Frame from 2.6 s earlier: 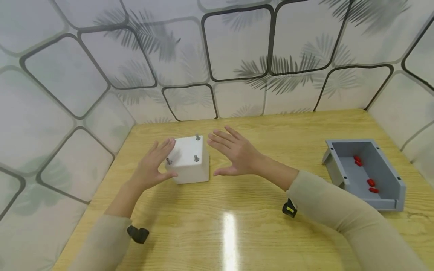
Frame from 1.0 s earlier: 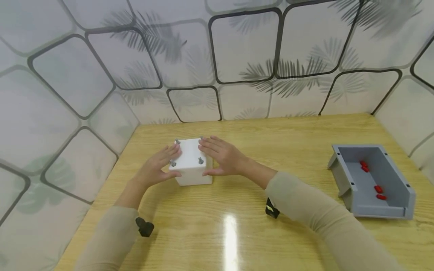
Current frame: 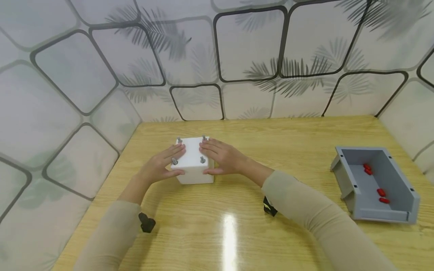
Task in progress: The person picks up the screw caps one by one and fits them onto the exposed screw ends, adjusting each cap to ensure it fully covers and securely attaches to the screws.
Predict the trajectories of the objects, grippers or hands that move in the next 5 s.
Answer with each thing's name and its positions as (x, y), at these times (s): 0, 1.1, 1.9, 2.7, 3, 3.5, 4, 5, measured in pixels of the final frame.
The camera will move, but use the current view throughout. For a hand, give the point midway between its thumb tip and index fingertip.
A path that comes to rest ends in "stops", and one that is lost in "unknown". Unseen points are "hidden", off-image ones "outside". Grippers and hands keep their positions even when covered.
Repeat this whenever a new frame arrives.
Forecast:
left hand: (184, 162) (182, 163) (182, 162) (183, 162) (183, 162) (185, 161) (186, 160) (192, 165)

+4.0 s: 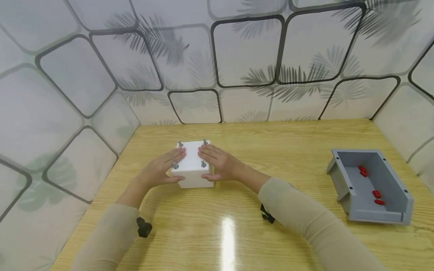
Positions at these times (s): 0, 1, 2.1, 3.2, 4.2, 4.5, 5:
white block with four screws: (194, 164) (200, 169) (208, 170) (216, 173) (228, 176) (231, 177) (236, 177)
left hand: (184, 166) (191, 171) (199, 173) (207, 176) (220, 179) unknown
right hand: (200, 166) (207, 171) (216, 173) (224, 176) (236, 179) (239, 180) (245, 179)

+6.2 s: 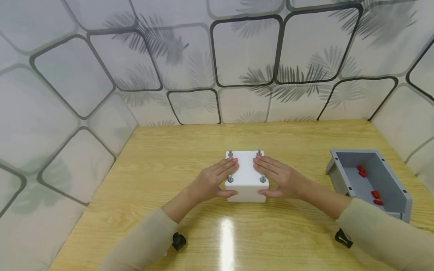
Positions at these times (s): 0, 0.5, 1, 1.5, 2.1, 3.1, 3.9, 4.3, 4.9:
white block with four screws: (246, 175) (251, 177) (255, 178) (258, 179) (261, 180) (262, 183) stops
left hand: (238, 181) (243, 182) (246, 182) (249, 183) (251, 185) (253, 188) stops
right hand: (255, 179) (262, 180) (265, 181) (269, 182) (271, 185) (274, 188) (275, 192) stops

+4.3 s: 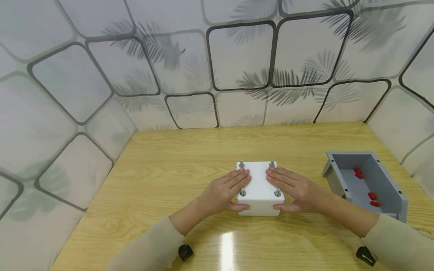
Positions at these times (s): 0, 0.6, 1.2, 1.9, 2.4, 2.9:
right hand: (270, 193) (272, 194) (289, 191) (309, 179) (324, 174) (339, 167)

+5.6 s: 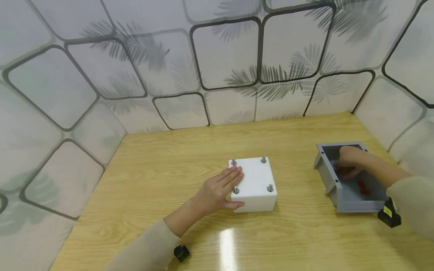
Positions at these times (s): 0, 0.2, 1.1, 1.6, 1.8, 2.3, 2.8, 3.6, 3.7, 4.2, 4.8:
red screw cap: hidden hidden hidden hidden (339, 169) (336, 165) (340, 164) (342, 162) (341, 162) (336, 160) (328, 159)
right hand: (336, 169) (333, 172) (334, 174) (332, 172) (332, 172) (331, 166) (334, 163) (339, 159) (338, 159) (336, 157) (327, 156)

